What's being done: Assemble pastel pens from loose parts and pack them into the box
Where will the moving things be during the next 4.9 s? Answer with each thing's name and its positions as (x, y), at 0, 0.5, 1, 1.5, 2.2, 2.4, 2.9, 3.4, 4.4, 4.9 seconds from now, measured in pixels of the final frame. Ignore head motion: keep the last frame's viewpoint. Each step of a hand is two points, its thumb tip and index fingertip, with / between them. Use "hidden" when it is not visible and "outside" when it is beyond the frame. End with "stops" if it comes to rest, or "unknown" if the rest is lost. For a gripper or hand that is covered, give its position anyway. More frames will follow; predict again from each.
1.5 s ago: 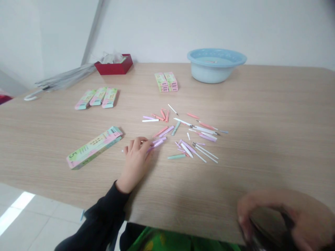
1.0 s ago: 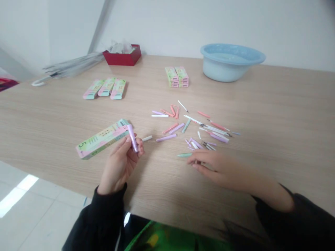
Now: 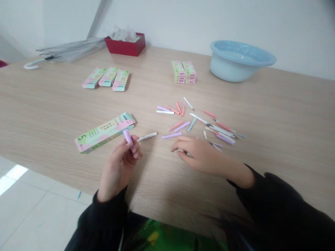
purple pen upper barrel: (128, 139) (127, 143) (138, 152) (165, 157) (176, 163) (175, 163) (175, 160) (176, 159) (184, 164) (187, 167)
white ink refill: hidden hidden hidden hidden hidden hidden hidden hidden (194, 167) (230, 157)
small metal spring: hidden hidden (165, 151) (182, 164) (186, 162) (186, 161) (185, 159) hidden hidden hidden
left hand: (133, 142)/(137, 139) (132, 144)/(137, 143) (154, 153)/(155, 150) (181, 158)/(180, 163) (192, 164)/(189, 177) (189, 165)/(186, 175) (187, 162)/(185, 162) (186, 160)/(185, 168) (198, 170)/(198, 174) (200, 172)/(202, 178)
right hand: (180, 151)/(172, 154) (157, 140)/(157, 142) (167, 153)/(169, 143) (201, 150)/(201, 147) (229, 135)/(224, 133) (227, 134)/(223, 134) (229, 135)/(225, 137) (231, 135)/(229, 137) (204, 164)/(197, 162) (242, 149)/(228, 156)

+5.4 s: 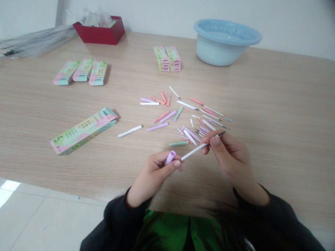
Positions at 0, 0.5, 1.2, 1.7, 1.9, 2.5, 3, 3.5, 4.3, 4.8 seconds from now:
purple pen upper barrel: (170, 158) (170, 159) (174, 168) (169, 162) (167, 163) (156, 156) (156, 157) (144, 153) (151, 156) (159, 159)
white ink refill: (202, 146) (203, 146) (194, 150) (171, 144) (169, 143) (161, 138) (159, 136) (147, 136) (147, 137) (152, 137)
small purple pen plunger: hidden hidden hidden hidden hidden hidden hidden hidden (174, 139) (172, 151)
left hand: (181, 161)/(181, 170) (181, 162)/(181, 171) (186, 174)/(187, 180) (179, 166)/(180, 176) (178, 166)/(180, 175) (173, 156)/(173, 160) (173, 154)/(173, 157) (161, 148)/(164, 151) (166, 152)/(168, 155) (169, 156)/(175, 154)
right hand: (212, 137)/(204, 144) (215, 139)/(205, 146) (198, 143)/(194, 153) (209, 132)/(204, 133) (212, 130)/(206, 130) (204, 131)/(201, 133) (202, 130)/(198, 132) (195, 130)/(191, 130) (178, 139)/(175, 141) (179, 149)/(172, 153)

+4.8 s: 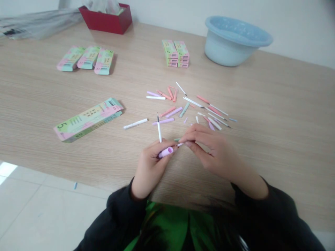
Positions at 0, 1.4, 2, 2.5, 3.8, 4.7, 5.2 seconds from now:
purple pen upper barrel: (166, 152) (166, 156) (165, 155) (162, 154) (168, 153) (172, 146) (176, 147)
white ink refill: (159, 130) (160, 132) (170, 138) (167, 135) hidden (183, 111) (219, 116)
small purple pen plunger: (181, 144) (178, 148) (182, 160) (192, 151) (181, 125) hidden hidden
left hand: (175, 150)/(182, 148) (176, 151)/(181, 151) (188, 165)/(178, 171) (184, 159)/(183, 163) (181, 132)/(179, 157) (175, 140)/(178, 159) (181, 144)/(179, 162)
right hand: (187, 144)/(180, 147) (182, 150)/(167, 148) (182, 165)/(181, 170) (190, 152)/(192, 156) (181, 124)/(177, 126) (182, 95)/(182, 109) (233, 92)/(219, 109)

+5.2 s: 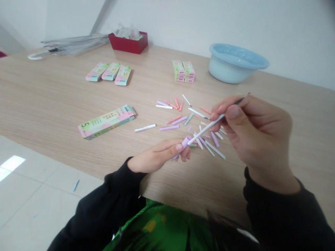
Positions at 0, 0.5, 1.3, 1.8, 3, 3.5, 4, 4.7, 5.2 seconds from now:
white ink refill: (216, 121) (188, 133) (150, 137) (167, 146) (195, 137) (197, 138) (189, 135) (183, 132) (188, 134)
purple tapered pen lower barrel: (203, 142) (203, 142) (203, 142) (200, 138) (203, 123) (216, 114) (206, 120) stops
left hand: (187, 144)/(184, 161) (183, 145)/(183, 159) (150, 142)/(151, 153) (165, 149)/(163, 162) (195, 142)/(196, 153) (197, 142)/(195, 154) (189, 139)/(187, 149) (180, 136)/(180, 143) (185, 137)/(184, 145)
right hand: (225, 106)/(216, 116) (188, 129)/(187, 142) (196, 114)/(189, 117) (201, 136)/(201, 139) (202, 122)/(199, 126) (216, 112)/(214, 112) (206, 121)/(205, 120) stops

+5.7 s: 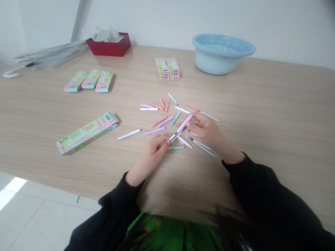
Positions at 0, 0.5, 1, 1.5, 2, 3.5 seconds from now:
purple pen upper barrel: hidden (165, 143) (168, 146) (164, 150) (170, 149) (165, 150)
purple tapered pen lower barrel: (185, 123) (177, 131) (180, 132) (182, 139) (182, 142) (185, 142)
left hand: (170, 142)/(170, 149) (170, 146)/(174, 146) (171, 148)/(171, 161) (166, 144)/(169, 156) (172, 152)/(170, 154) (175, 152)/(177, 154)
right hand: (182, 123)/(183, 124) (176, 131)/(176, 133) (176, 136)/(177, 134) (176, 143)/(179, 140) (176, 147)/(179, 144) (180, 144)/(184, 145)

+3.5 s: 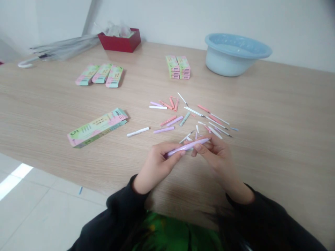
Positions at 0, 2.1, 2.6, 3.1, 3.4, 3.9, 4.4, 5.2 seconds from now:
purple tapered pen lower barrel: (198, 143) (120, 172) hidden hidden hidden hidden hidden hidden
pastel pen box: (98, 128) hidden (136, 168) (127, 176) (127, 183) (127, 186) (129, 180) (168, 169)
right hand: (194, 145)/(197, 146) (134, 168)/(114, 178) (139, 162)/(142, 177) (123, 202)/(104, 202) (130, 224)/(97, 222) (136, 210)/(110, 218) (144, 198)/(126, 199) (161, 188)/(166, 150)

